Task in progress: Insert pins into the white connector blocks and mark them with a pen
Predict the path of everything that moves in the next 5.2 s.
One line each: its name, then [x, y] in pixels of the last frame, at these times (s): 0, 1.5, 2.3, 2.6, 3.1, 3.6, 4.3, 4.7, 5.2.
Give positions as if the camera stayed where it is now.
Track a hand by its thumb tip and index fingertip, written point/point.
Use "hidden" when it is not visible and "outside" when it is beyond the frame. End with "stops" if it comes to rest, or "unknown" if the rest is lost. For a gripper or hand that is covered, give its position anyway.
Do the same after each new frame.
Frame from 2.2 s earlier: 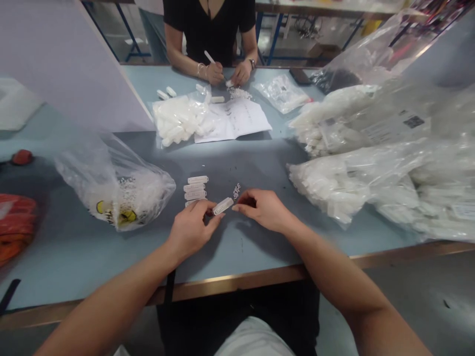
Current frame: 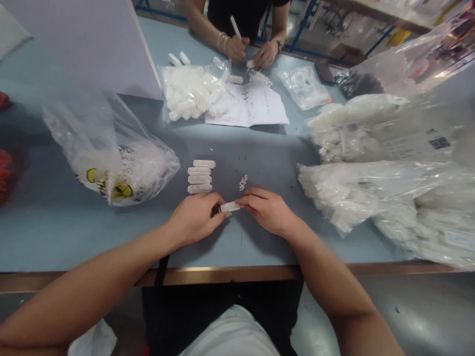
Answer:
right hand: [246, 204]/[235, 207] [254, 185]/[248, 184] [256, 179]/[252, 181] [252, 180]/[250, 184] [259, 188]/[257, 187] [246, 200]/[240, 203] [240, 204]/[233, 208] [241, 206]/[234, 209] [241, 207]/[234, 204]

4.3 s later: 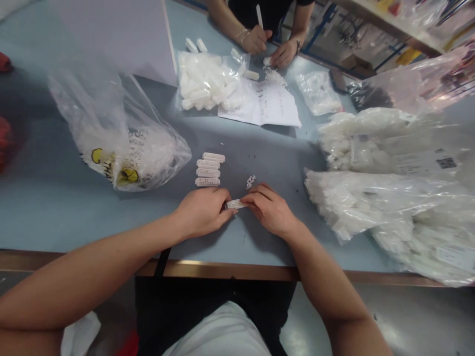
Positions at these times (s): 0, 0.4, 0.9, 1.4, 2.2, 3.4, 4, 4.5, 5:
right hand: [248, 201]/[240, 204] [249, 203]/[241, 205] [249, 204]/[242, 200] [254, 202]/[247, 196] [262, 178]/[258, 179] [248, 201]/[244, 207] [249, 203]/[243, 207] [249, 206]/[243, 207] [249, 214]/[241, 210]

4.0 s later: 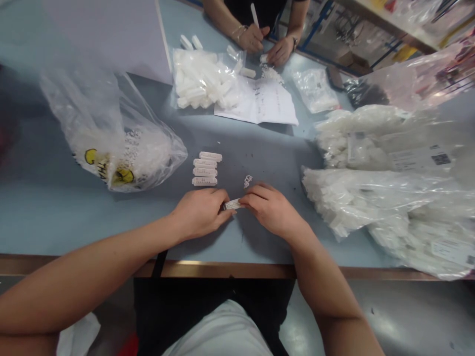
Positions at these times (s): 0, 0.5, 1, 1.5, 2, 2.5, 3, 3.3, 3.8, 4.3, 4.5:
right hand: [247, 203]/[241, 206] [247, 205]/[240, 206] [247, 214]/[239, 209] [263, 179]/[256, 178] [255, 178]/[252, 180] [267, 185]/[259, 180] [241, 204]/[239, 205] [240, 204]/[239, 205] [242, 204]/[240, 207] [239, 205]/[238, 207] [242, 206]/[238, 202]

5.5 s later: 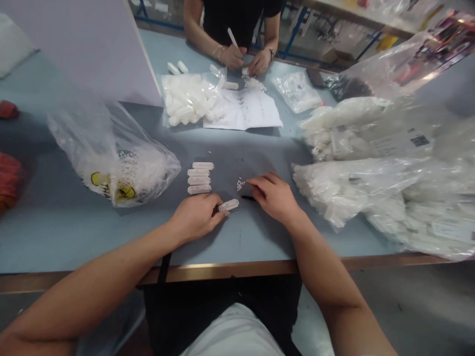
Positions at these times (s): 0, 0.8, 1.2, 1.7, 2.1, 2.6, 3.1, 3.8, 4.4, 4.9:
right hand: [257, 187]/[246, 184] [256, 189]/[250, 188] [252, 194]/[243, 193] [233, 205]/[230, 208] [231, 206]/[230, 209] [232, 206]/[232, 211] [234, 206]/[231, 213] [237, 213]/[228, 211] [253, 184]/[247, 184] [254, 184]/[250, 185]

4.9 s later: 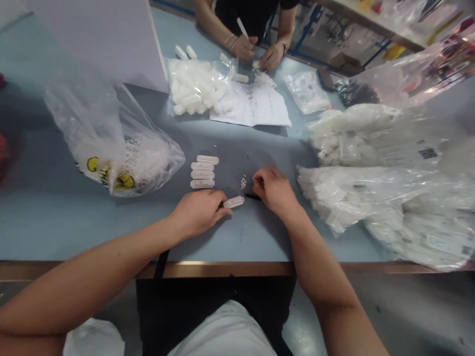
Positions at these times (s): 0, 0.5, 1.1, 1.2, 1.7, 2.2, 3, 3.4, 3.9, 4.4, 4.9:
right hand: [259, 183]/[255, 184] [244, 198]/[237, 199] [236, 205]/[233, 208] [235, 205]/[233, 209] [234, 206]/[234, 211] [239, 206]/[233, 205] [256, 178]/[248, 175] [250, 175]/[248, 178] [260, 182]/[251, 178] [236, 203]/[232, 205] [233, 205]/[232, 208]

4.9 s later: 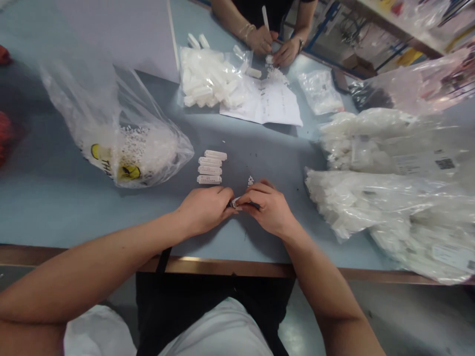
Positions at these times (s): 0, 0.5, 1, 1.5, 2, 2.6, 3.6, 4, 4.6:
right hand: [240, 203]/[238, 206] [240, 202]/[237, 205] [240, 202]/[237, 205] [239, 203]/[238, 205] [245, 207]/[237, 204] [267, 179]/[261, 177] [264, 184]/[259, 184] [265, 183]/[261, 184] [261, 198]/[259, 199]

